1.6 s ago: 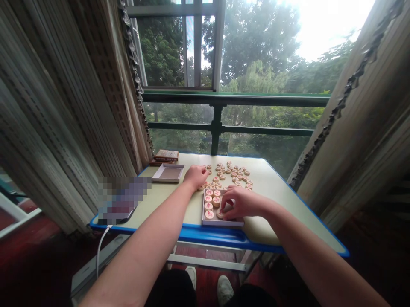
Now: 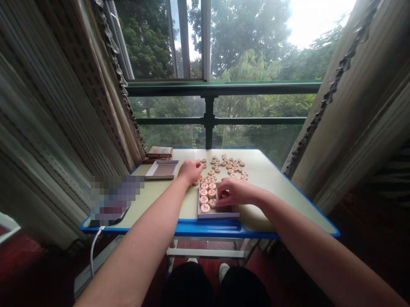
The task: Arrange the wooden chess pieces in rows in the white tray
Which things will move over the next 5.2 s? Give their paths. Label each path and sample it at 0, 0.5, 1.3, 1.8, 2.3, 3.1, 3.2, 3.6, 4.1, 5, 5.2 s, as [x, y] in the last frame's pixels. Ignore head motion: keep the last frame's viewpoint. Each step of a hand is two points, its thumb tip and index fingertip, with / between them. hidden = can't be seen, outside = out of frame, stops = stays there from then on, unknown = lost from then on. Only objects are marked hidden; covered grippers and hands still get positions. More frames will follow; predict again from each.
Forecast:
round wooden chess piece with red character: hidden hidden [197, 168] [202, 164] [216, 168] [217, 168] [217, 169] [219, 173] [215, 191] stops
left hand: [203, 166]/[201, 171] [193, 167]/[195, 166] [199, 170]/[199, 169] [206, 166]/[206, 161] [221, 170]/[220, 166] [219, 170]/[218, 171] [219, 167]/[218, 173] [211, 160]/[210, 169] [204, 160]/[201, 170] stops
right hand: [215, 207]/[222, 204] [221, 186]/[223, 184] [222, 178]/[224, 179] [222, 174]/[223, 173] [219, 172]/[217, 170] [219, 172]/[218, 167] [219, 173]/[218, 168] [218, 178]/[217, 173] [215, 198]/[214, 190] stops

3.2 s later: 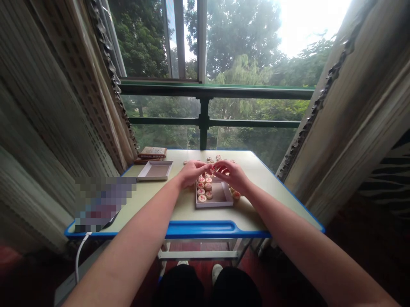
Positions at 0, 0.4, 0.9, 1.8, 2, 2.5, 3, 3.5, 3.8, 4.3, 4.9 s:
round wooden chess piece with red character: [212, 169] [215, 173] [211, 191] [210, 191] [210, 192] [207, 195] stops
left hand: [214, 167]/[213, 172] [206, 160]/[205, 169] [199, 160]/[196, 170] [199, 161]/[196, 171] [198, 161]/[195, 170] [183, 154]/[187, 162] [179, 164]/[181, 172] [160, 170]/[161, 178] [168, 170]/[170, 176] [186, 176]/[189, 175] [184, 180]/[186, 176]
right hand: [214, 173]/[213, 168] [213, 178]/[212, 172] [210, 197]/[209, 190] [211, 194]/[209, 190] [210, 195]/[209, 193] [221, 172]/[218, 174] [226, 170]/[225, 174] [235, 162]/[233, 167] [229, 168]/[229, 173] [222, 181]/[221, 183] [219, 182]/[219, 184]

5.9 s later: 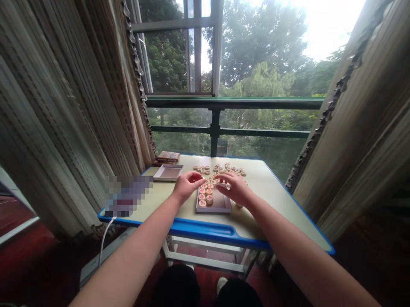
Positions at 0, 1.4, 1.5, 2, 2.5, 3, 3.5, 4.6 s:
round wooden chess piece with red character: [203, 180] [217, 202] [217, 203] [214, 206] [210, 206] stops
left hand: [205, 180]/[203, 178] [195, 178]/[198, 180] [195, 179]/[198, 181] [197, 179]/[199, 181] [197, 179]/[200, 181] [193, 182]/[200, 177] [200, 181]/[205, 181] [199, 179]/[200, 179]
right hand: [218, 185]/[214, 180] [221, 202]/[218, 199] [220, 203]/[218, 200] [218, 204]/[216, 207] [217, 204]/[213, 207] [215, 206]/[211, 209] [212, 207]/[212, 208] [212, 206]/[212, 210]

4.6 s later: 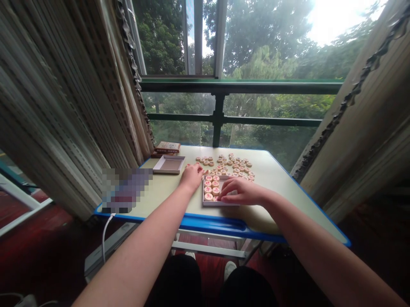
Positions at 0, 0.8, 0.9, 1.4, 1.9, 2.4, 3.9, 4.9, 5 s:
round wooden chess piece with red character: [201, 170] [200, 166] [203, 165] [219, 172] [220, 188] [218, 196] stops
left hand: [203, 170]/[204, 171] [201, 166]/[202, 163] [203, 164]/[203, 160] [222, 174]/[218, 169] [207, 163]/[207, 170] [200, 162]/[201, 171] [202, 164]/[202, 173] [202, 163]/[203, 168] [206, 162]/[207, 164]
right hand: [220, 200]/[220, 203] [221, 192]/[225, 198] [221, 187]/[224, 192] [223, 176]/[220, 175] [223, 191]/[219, 187] [223, 198]/[219, 200] [226, 182]/[220, 183] [251, 172]/[249, 167] [251, 174]/[251, 172]

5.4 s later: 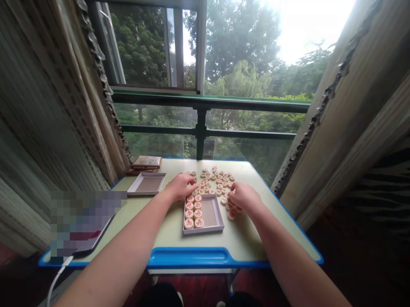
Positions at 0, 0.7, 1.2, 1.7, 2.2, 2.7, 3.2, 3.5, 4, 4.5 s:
left hand: [197, 186]/[195, 185] [201, 183]/[198, 190] [190, 172]/[190, 179] [183, 181]/[191, 172] [181, 181]/[191, 171] [177, 180]/[187, 172] [172, 187]/[173, 185] [171, 179]/[173, 179] [172, 183]/[176, 179] [177, 186]/[182, 184]
right hand: [231, 191]/[231, 191] [228, 184]/[225, 185] [219, 189]/[216, 188] [218, 188]/[214, 188] [218, 190]/[213, 190] [218, 191]/[214, 191] stops

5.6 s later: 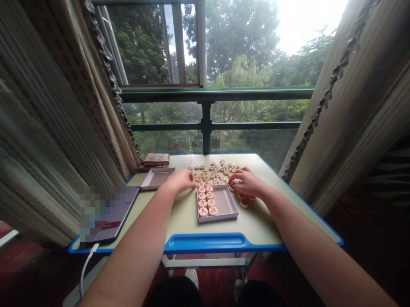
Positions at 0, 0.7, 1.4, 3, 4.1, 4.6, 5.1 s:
left hand: [196, 185]/[192, 183] [204, 175]/[206, 176] [204, 167]/[204, 173] unknown
right hand: [236, 184]/[229, 184] [237, 172]/[235, 169] [238, 177]/[232, 174] [229, 175]/[227, 175] [232, 177]/[233, 179] stops

